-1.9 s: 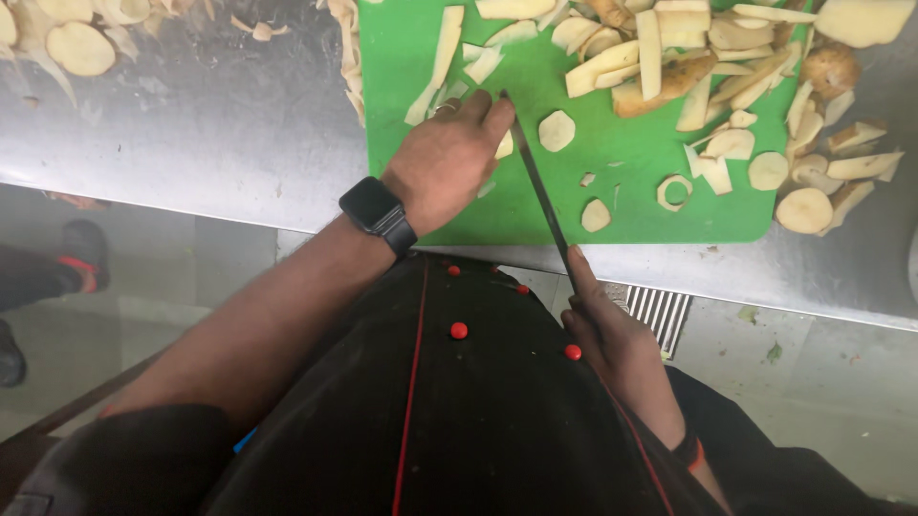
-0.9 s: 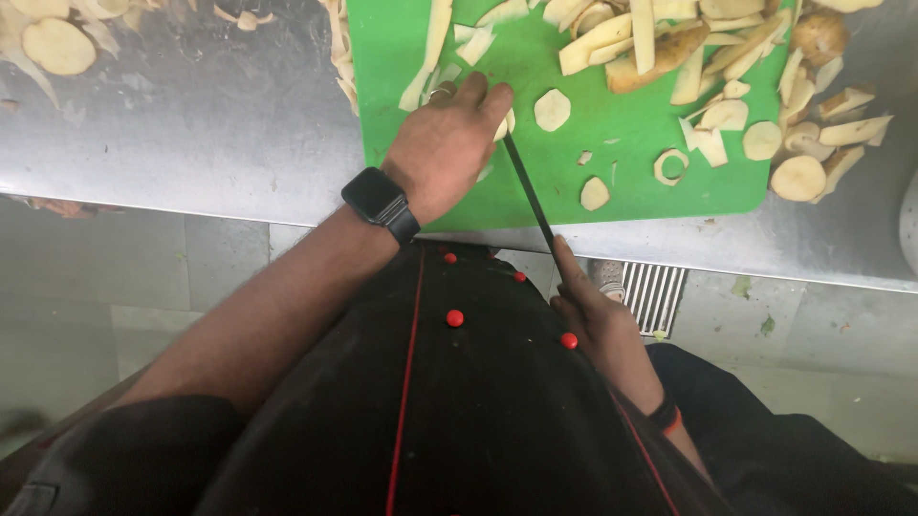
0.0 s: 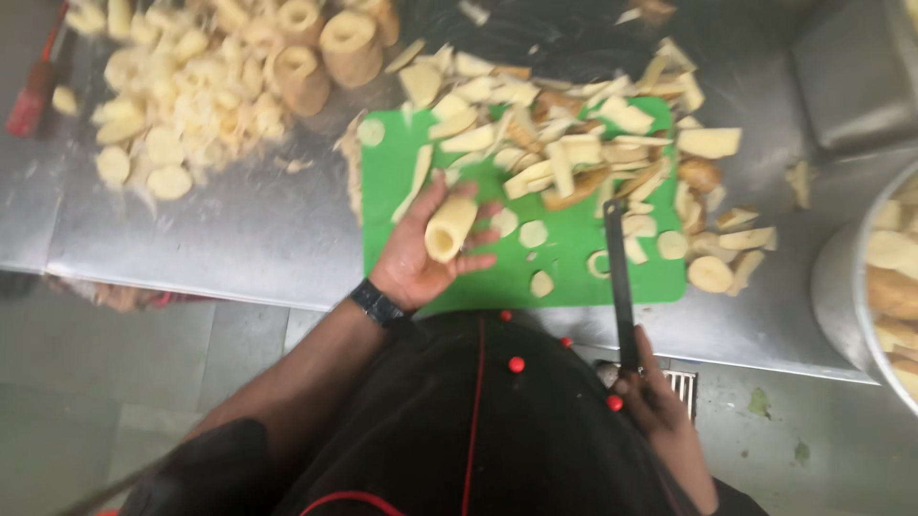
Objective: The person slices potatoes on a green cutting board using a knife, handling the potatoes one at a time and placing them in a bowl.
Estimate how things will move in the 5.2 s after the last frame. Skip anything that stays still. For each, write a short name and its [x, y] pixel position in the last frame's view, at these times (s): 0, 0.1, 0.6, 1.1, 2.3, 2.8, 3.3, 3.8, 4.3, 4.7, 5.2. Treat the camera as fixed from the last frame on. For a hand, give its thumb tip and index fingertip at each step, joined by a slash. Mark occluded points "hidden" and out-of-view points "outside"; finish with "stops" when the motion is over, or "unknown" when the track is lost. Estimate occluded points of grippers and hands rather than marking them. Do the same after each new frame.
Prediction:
long black knife: [621, 294] [623, 300] [712, 311] [606, 289] [597, 255] [551, 287] [556, 296] [562, 311] [587, 346] [537, 279] [510, 290]
peeled hollow potato: [450, 226] [476, 256] hidden hidden hidden hidden hidden hidden hidden hidden hidden
cored potato: [300, 80] [300, 80] [300, 80] [300, 80] [502, 268] [507, 265] [515, 289] [530, 270] [494, 250] [489, 267] [489, 267]
left hand: [442, 199]/[467, 203] [489, 215]/[499, 223] [689, 52]/outside [523, 233]/[520, 185] [501, 298]/[513, 248] [511, 300]/[518, 234] [506, 308]/[535, 262] [518, 290]/[545, 253] [485, 270]/[496, 224] [484, 299]/[510, 254] [497, 301]/[523, 246]
right hand: [621, 394]/[643, 342] [617, 391]/[642, 343] [677, 403]/[715, 362] [606, 378]/[624, 331] [606, 347]/[622, 300] [565, 395]/[578, 340] [565, 391]/[581, 338] [551, 408]/[578, 360] [546, 432]/[589, 397] [501, 375]/[538, 332] [490, 383]/[522, 334]

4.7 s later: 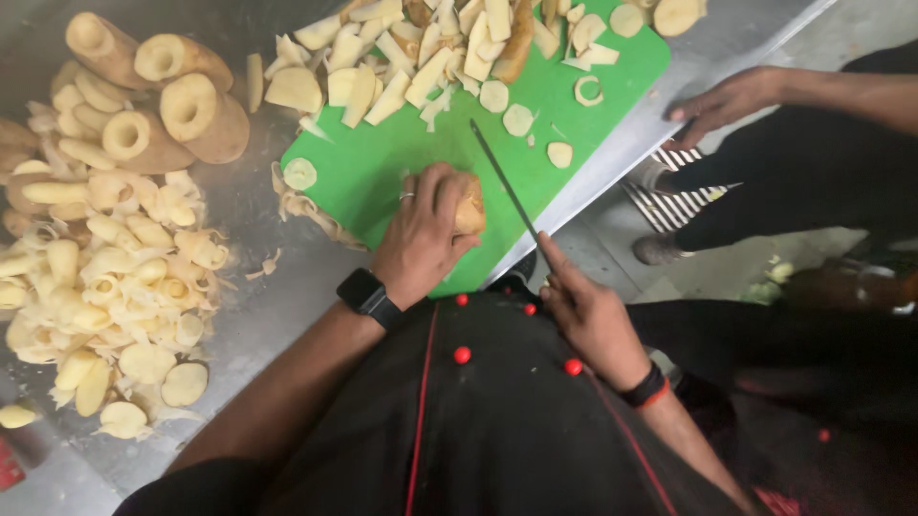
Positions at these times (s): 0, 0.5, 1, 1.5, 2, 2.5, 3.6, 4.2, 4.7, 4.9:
long black knife: [508, 183] [491, 216] [463, 178] [508, 227] [481, 217] [455, 213] [501, 207] [528, 213] [549, 197] [559, 197]
cored potato: [460, 205] [468, 196] [473, 194] [468, 196] [459, 197] [456, 191] [438, 208] [390, 261] [373, 267] [359, 277]
left hand: [475, 244]/[460, 187] [485, 241]/[463, 171] [494, 240]/[460, 171] [495, 237]/[454, 170] [490, 237]/[439, 174] [487, 233]/[442, 164] [468, 236]/[418, 178] [414, 298]/[380, 219] [407, 285]/[338, 255] [410, 301]/[319, 267]
right hand: [544, 298]/[549, 233] [538, 315]/[532, 252] [524, 287]/[514, 222] [573, 328]/[561, 263] [547, 313]/[530, 252] [546, 329]/[520, 262] [571, 297]/[558, 234] [616, 285]/[586, 230] [697, 216]/[673, 203] [713, 197]/[677, 199]

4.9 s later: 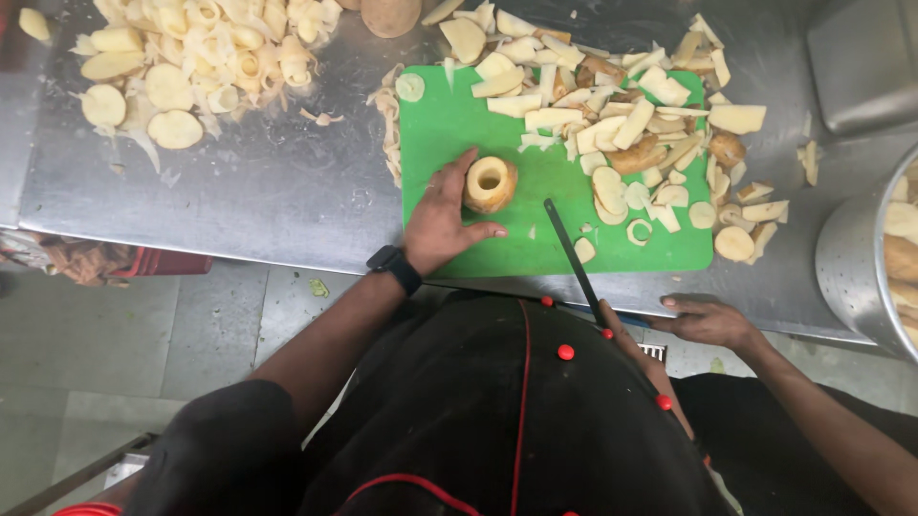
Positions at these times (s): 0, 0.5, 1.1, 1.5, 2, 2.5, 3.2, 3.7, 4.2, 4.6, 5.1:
long black knife: [574, 262] [576, 264] [590, 274] [586, 279] [582, 267] [586, 266] [581, 263] [557, 255] [571, 244] [585, 234] [573, 262]
cored potato: [489, 183] [517, 219] [525, 200] [531, 193] [533, 197] [536, 194] [552, 196] [509, 208] stops
left hand: [500, 231]/[470, 151] [505, 245]/[527, 196] [517, 244]/[528, 171] [526, 247]/[526, 162] [525, 235]/[530, 177] [529, 237]/[532, 173] [535, 231]/[540, 170] [510, 253]/[503, 183] [380, 305]/[374, 283] [417, 235]/[406, 201] [453, 173]/[426, 105]
right hand: [674, 335]/[649, 321] [668, 335]/[658, 322] [693, 328]/[682, 306] [612, 336]/[625, 304] [549, 345]/[589, 312] [546, 337]/[590, 307] [575, 343]/[598, 315] [676, 345]/[670, 326] [666, 331]/[655, 312] [670, 320]/[655, 300] [647, 344]/[650, 324]

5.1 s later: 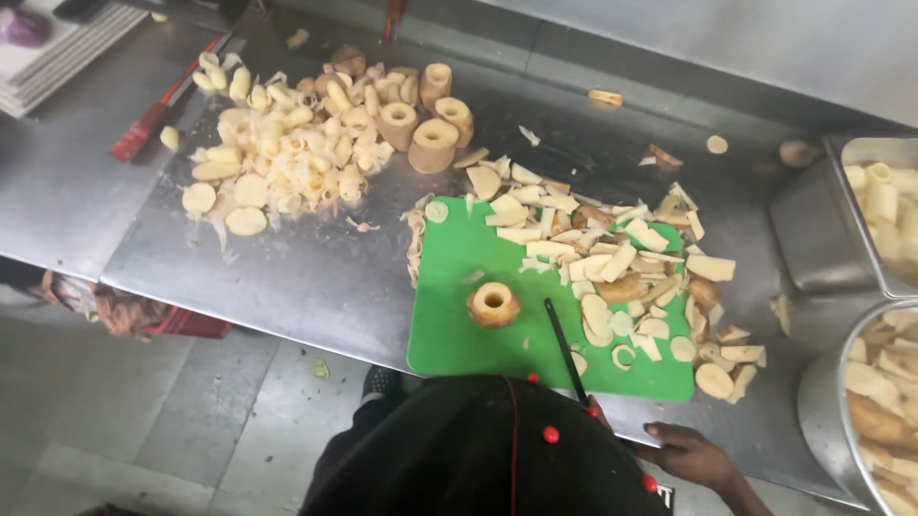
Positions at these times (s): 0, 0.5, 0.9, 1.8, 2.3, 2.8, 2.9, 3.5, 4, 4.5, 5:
long black knife: [567, 354] [583, 358] [586, 352] [586, 367] [586, 366] [585, 364] [586, 364] [584, 361] [591, 354] [570, 319] [576, 334]
cored potato: [493, 304] [493, 304] [532, 295] [540, 296] [543, 297] [541, 292] [544, 298] [546, 303] [536, 289] [509, 296] [523, 299]
left hand: [467, 253]/[454, 200] [521, 300]/[512, 233] [530, 327]/[536, 265] [532, 326]/[545, 264] [530, 326]/[548, 264] [539, 325]/[537, 257] [535, 326]/[547, 265] [532, 327]/[554, 277] [516, 320]/[534, 287] [522, 300]/[529, 258] [504, 322]/[543, 281]
right hand: [634, 449]/[638, 428] [655, 447]/[651, 423] [583, 441]/[599, 413] [546, 428]/[583, 399] [546, 431]/[582, 404] [545, 431]/[582, 402] [544, 430]/[581, 402] [544, 428]/[580, 399] [556, 431]/[588, 403] [558, 412]/[587, 365] [560, 422]/[583, 375]

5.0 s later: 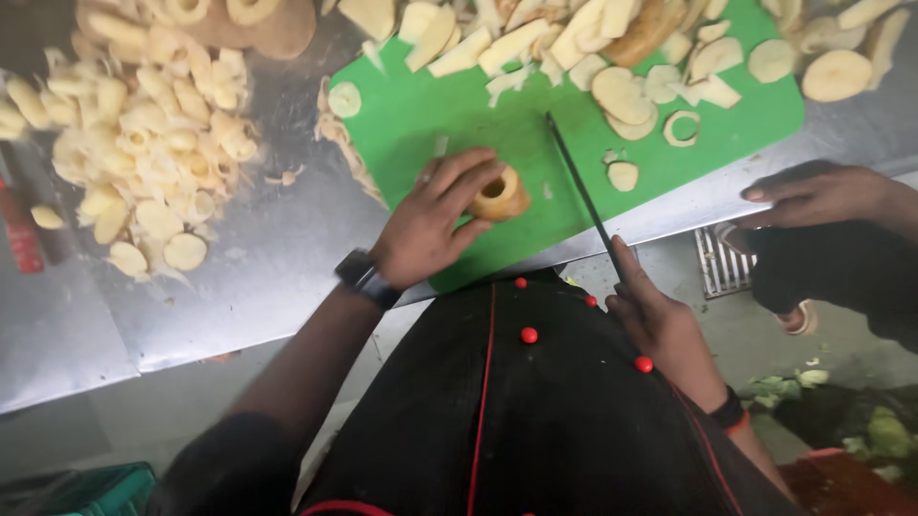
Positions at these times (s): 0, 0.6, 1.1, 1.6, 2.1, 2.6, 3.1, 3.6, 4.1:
long black knife: [585, 195] [531, 168] [562, 226] [536, 193] [522, 174] [526, 188] [540, 212] [529, 236] [508, 249]
cored potato: [498, 193] [519, 178] [506, 166] [512, 166] [504, 174] [496, 179] [493, 193] [484, 212] [479, 207]
left hand: [488, 234]/[501, 164] [519, 206]/[517, 154] [503, 199]/[526, 151] [517, 200]/[517, 142] [508, 198]/[511, 150] [513, 205]/[501, 152] [509, 237]/[497, 166] [494, 230]/[498, 187] [481, 281]/[405, 180]
right hand: [607, 309]/[614, 243] [563, 290]/[569, 224] [582, 338]/[591, 276] [574, 313]/[577, 246] [570, 309]/[572, 237] [579, 312]/[582, 242] [585, 332]/[588, 268] [590, 347]/[583, 282] [577, 339]/[558, 284]

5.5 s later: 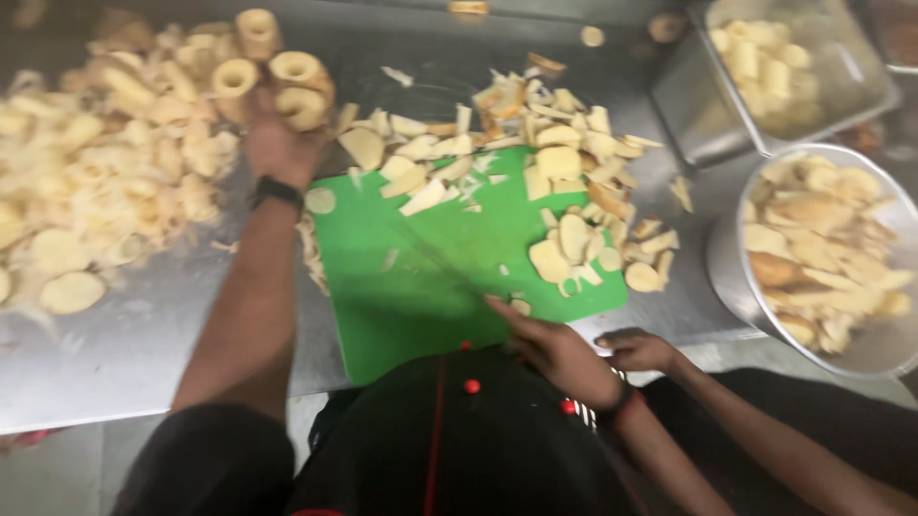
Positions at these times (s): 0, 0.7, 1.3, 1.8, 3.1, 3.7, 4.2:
long black knife: [452, 269] [539, 312] [561, 292] [533, 233] [533, 258] [545, 300] [521, 306]
large cored potato: [300, 113] [494, 255] [536, 266] [554, 254] [559, 269] stops
left hand: [327, 129]/[263, 77] [482, 290]/[473, 228] [515, 293]/[516, 233] [522, 292]/[521, 248] [530, 306]/[521, 260] [522, 320]/[530, 265] [510, 306]/[525, 266]
right hand: [516, 349]/[494, 293] [567, 399]/[576, 347] [562, 370]/[579, 322] [557, 341]/[567, 286] [562, 377]/[574, 316] [574, 408]/[583, 349] [562, 415]/[563, 357]

